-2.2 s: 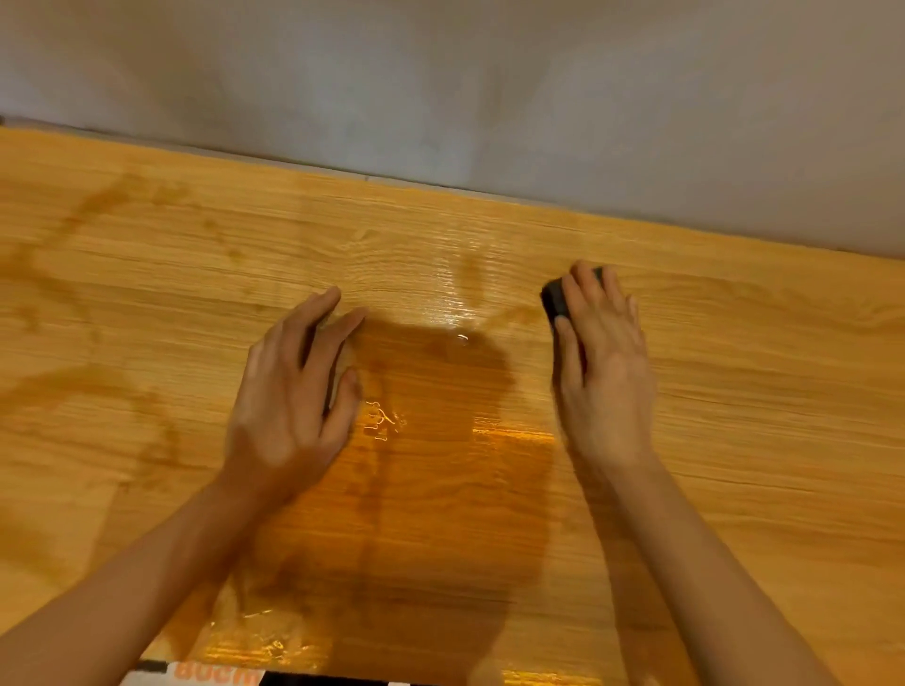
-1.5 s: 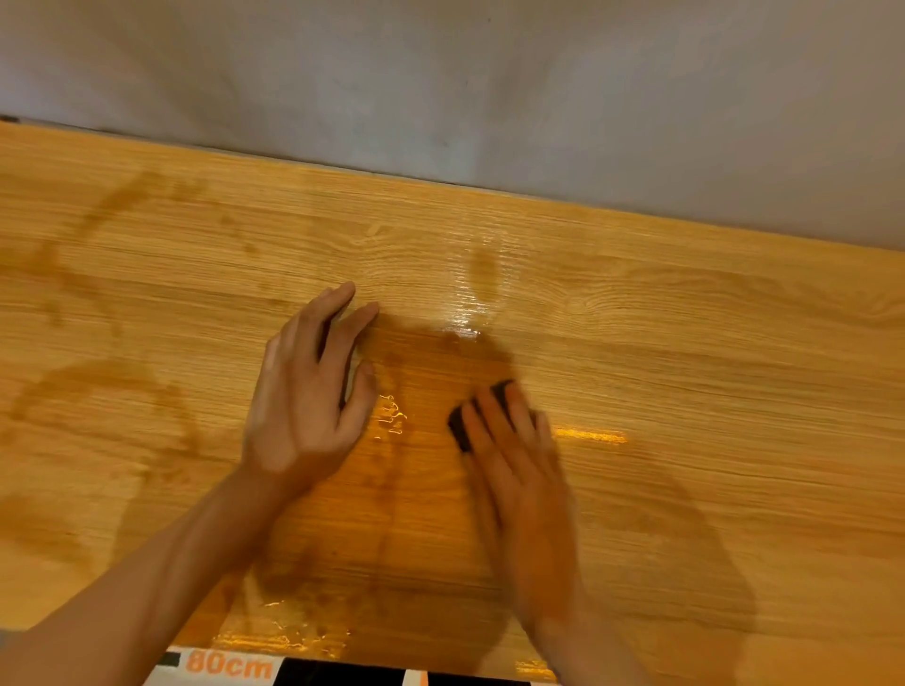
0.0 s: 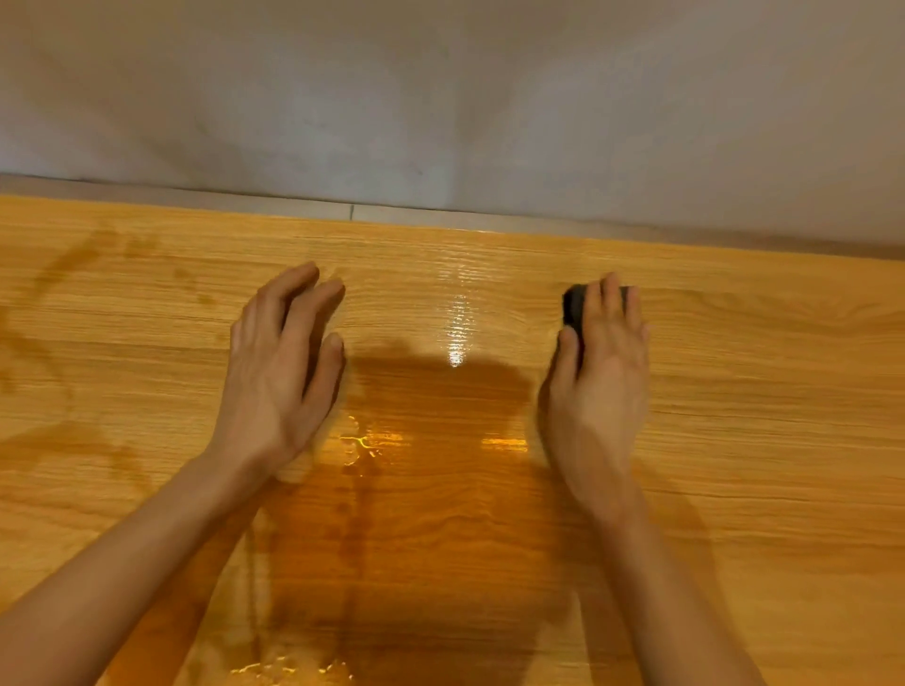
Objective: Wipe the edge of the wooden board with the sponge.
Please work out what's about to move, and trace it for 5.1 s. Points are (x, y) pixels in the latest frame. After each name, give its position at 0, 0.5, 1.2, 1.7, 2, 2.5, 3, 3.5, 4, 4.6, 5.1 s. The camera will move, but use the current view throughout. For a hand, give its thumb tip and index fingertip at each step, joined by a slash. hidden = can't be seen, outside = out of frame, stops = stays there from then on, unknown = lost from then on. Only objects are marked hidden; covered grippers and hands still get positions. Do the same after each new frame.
dark gray sponge: (595, 308) (663, 286) (477, 227) (518, 225) (485, 219) (450, 219) (413, 215) (378, 210) (375, 230) (266, 270) (197, 321)
left hand: (334, 337)/(331, 287) (346, 313)/(335, 263) (344, 312)/(334, 264) (345, 311)/(335, 263) (346, 312)/(337, 270) (181, 316)/(174, 268) (170, 318)/(154, 272) (176, 320)/(164, 272) (169, 320)/(163, 270) (170, 320)/(164, 271) (114, 369)/(109, 313)
right hand: (587, 329)/(607, 279) (650, 309)/(677, 263) (476, 257)/(479, 213) (539, 198)/(540, 218) (485, 219)/(484, 215) (449, 215)/(453, 214) (149, 189)/(168, 186) (373, 211)/(387, 203) (362, 249)/(385, 206) (252, 299)/(265, 249) (190, 353)/(193, 300)

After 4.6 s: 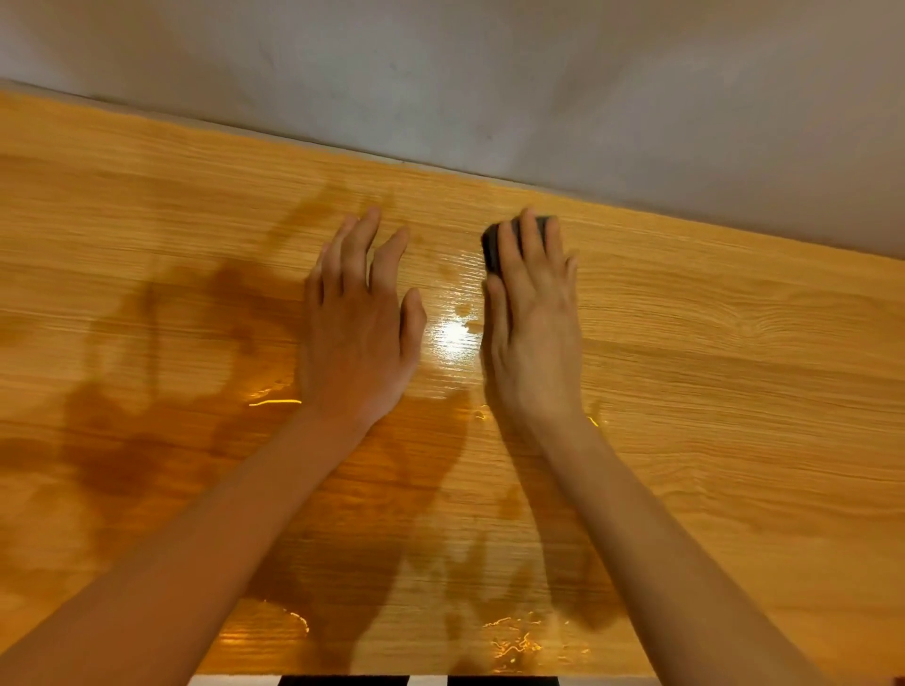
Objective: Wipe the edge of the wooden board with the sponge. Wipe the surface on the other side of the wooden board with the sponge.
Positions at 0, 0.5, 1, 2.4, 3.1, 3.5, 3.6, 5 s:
dark gray sponge: (515, 245) (446, 291) (423, 311) (491, 363) (654, 358) (581, 509) (599, 406) (424, 448)
left hand: (408, 287)/(392, 234) (355, 334)/(339, 275) (348, 389)/(329, 322) (352, 389)/(332, 326) (350, 382)/(328, 327) stops
right hand: (500, 273)/(511, 222) (436, 323)/(441, 269) (416, 340)/(419, 288) (498, 398)/(493, 340) (649, 380)/(664, 332) (578, 542)/(578, 485) (594, 428)/(605, 374) (422, 476)/(416, 427)

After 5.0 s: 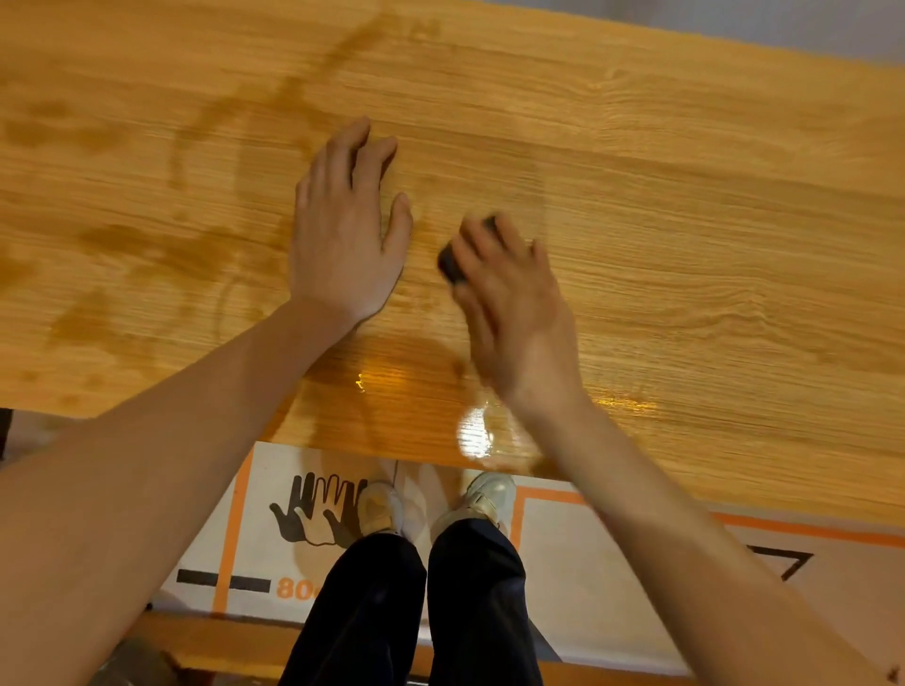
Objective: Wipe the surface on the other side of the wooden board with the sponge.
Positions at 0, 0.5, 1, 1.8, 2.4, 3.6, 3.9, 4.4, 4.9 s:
dark gray sponge: (468, 252) (425, 335) (423, 344) (584, 356) (666, 416) (597, 480) (597, 465) (477, 447) (432, 454)
left hand: (398, 190)/(383, 142) (332, 299)/(319, 245) (332, 300)/(321, 245) (334, 294)/(322, 247) (336, 297)/(320, 247) (288, 330)/(290, 276) (265, 343)/(249, 283) stops
right hand: (466, 276)/(461, 234) (422, 371)/(411, 326) (413, 375)/(409, 328) (574, 383)/(587, 333) (653, 435)/(674, 387) (625, 491)/(602, 432) (589, 499)/(598, 428) (494, 471)/(489, 434) (442, 478)/(432, 438)

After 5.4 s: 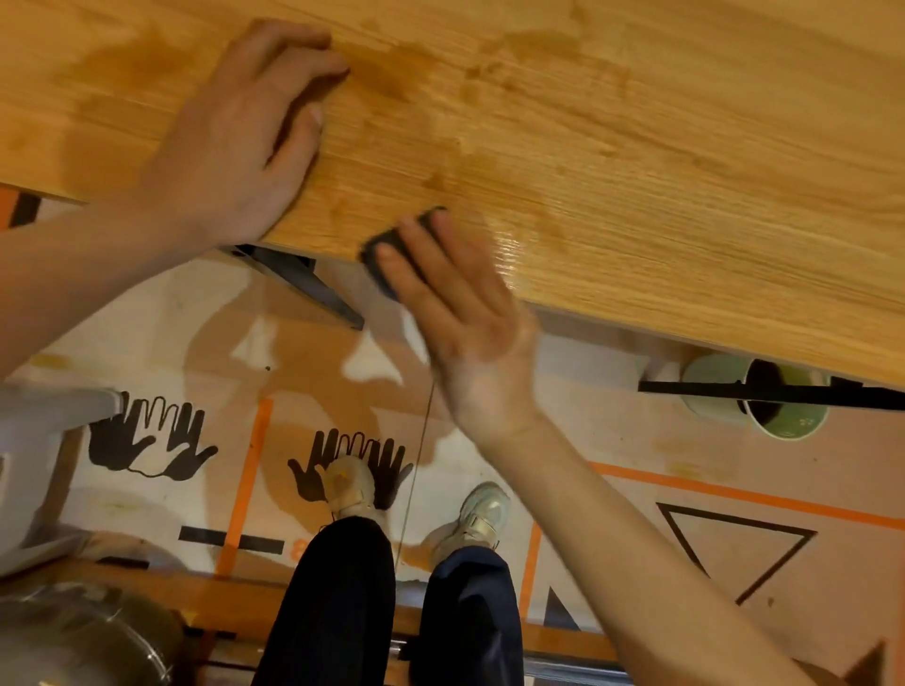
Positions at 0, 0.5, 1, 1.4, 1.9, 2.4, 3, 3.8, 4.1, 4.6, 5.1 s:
dark gray sponge: (403, 253) (524, 282) (593, 209) (533, 241) (484, 234) (434, 188) (392, 47) (544, 96) (424, 61) (423, 18) outside
left hand: (315, 99)/(328, 53) (307, 99)/(332, 58) (311, 105)/(335, 61) (310, 108)/(313, 39) (303, 96)/(293, 32) (302, 87)/(294, 31) (302, 93)/(299, 39) (291, 82)/(296, 33) (293, 87)/(294, 38) (303, 94)/(297, 43) outside
right hand: (415, 285)/(402, 243) (482, 297)/(515, 244) (579, 236)/(597, 183) (516, 274)/(533, 214) (472, 278)/(477, 215) (421, 220)/(431, 164) (377, 67)/(391, 28) (525, 122)/(545, 78) (426, 105)/(422, 47) (427, 74)/(422, 7) (395, 52)/outside

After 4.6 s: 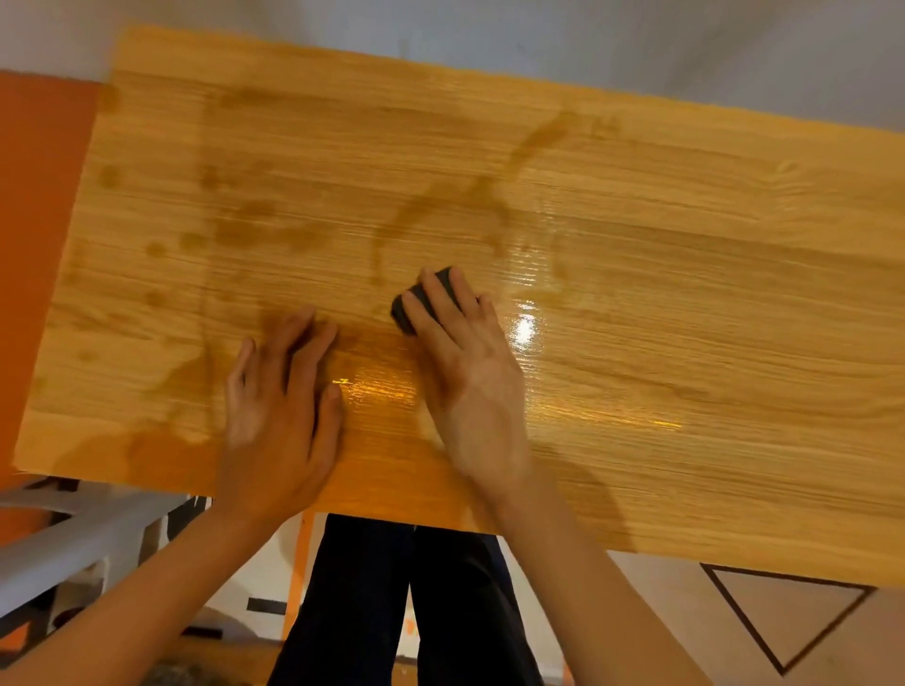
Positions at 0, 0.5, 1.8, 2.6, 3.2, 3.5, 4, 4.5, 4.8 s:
dark gray sponge: (424, 300) (401, 281) (452, 213) (562, 154) (481, 193) (440, 126) (507, 156) (445, 132) (665, 147)
left hand: (331, 380)/(324, 326) (328, 259)/(330, 216) (340, 232)/(347, 190) (339, 232)/(350, 188) (341, 238)/(353, 192) (343, 235)/(353, 189) (344, 201)/(347, 160) (349, 136)/(348, 97) (354, 135)/(353, 97)
right hand: (431, 341)/(423, 294) (403, 321)/(394, 273) (445, 244)/(446, 205) (551, 170)/(563, 134) (470, 223)/(468, 172) (431, 148)/(427, 112) (499, 189)/(500, 144) (434, 169)/(430, 114) (653, 165)/(665, 130)

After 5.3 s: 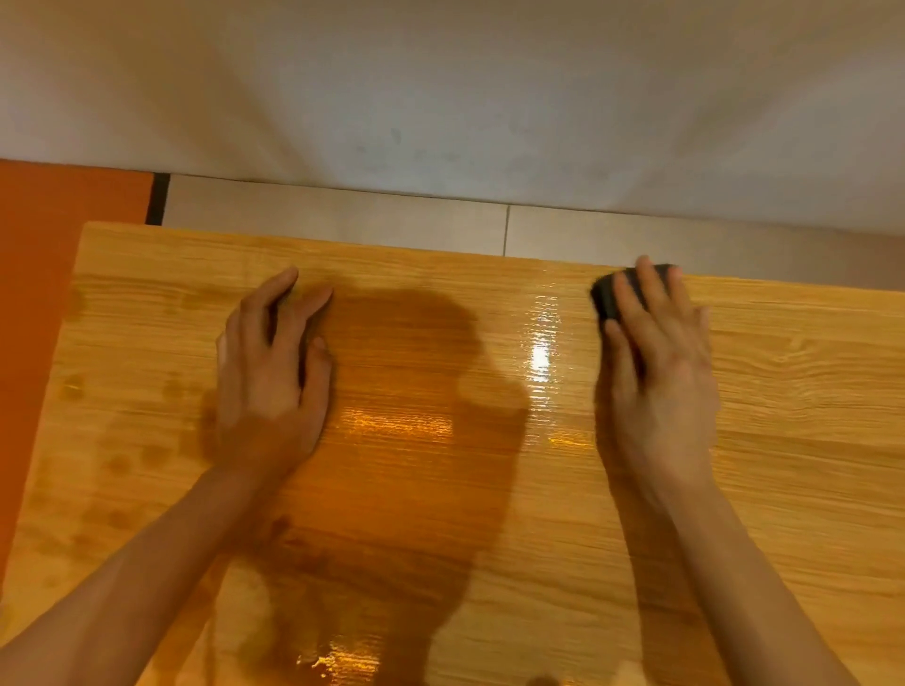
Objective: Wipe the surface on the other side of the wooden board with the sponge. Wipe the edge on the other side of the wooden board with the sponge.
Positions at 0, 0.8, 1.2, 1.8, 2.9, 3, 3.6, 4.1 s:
dark gray sponge: (629, 294) (536, 265) (493, 251) (329, 235) (383, 258) (336, 333) (262, 376) (200, 359)
left hand: (314, 336)/(316, 288) (317, 333)/(320, 289) (320, 338)/(321, 291) (165, 370)/(150, 307) (166, 366)/(145, 305) (167, 367)/(145, 306) (161, 367)/(142, 303) (157, 366)/(146, 303)
right hand: (620, 325)/(624, 277) (429, 223)/(449, 231) (503, 242)/(500, 242) (323, 227)/(343, 231) (364, 273)/(389, 238) (322, 360)/(339, 316) (245, 408)/(257, 353) (181, 389)/(193, 339)

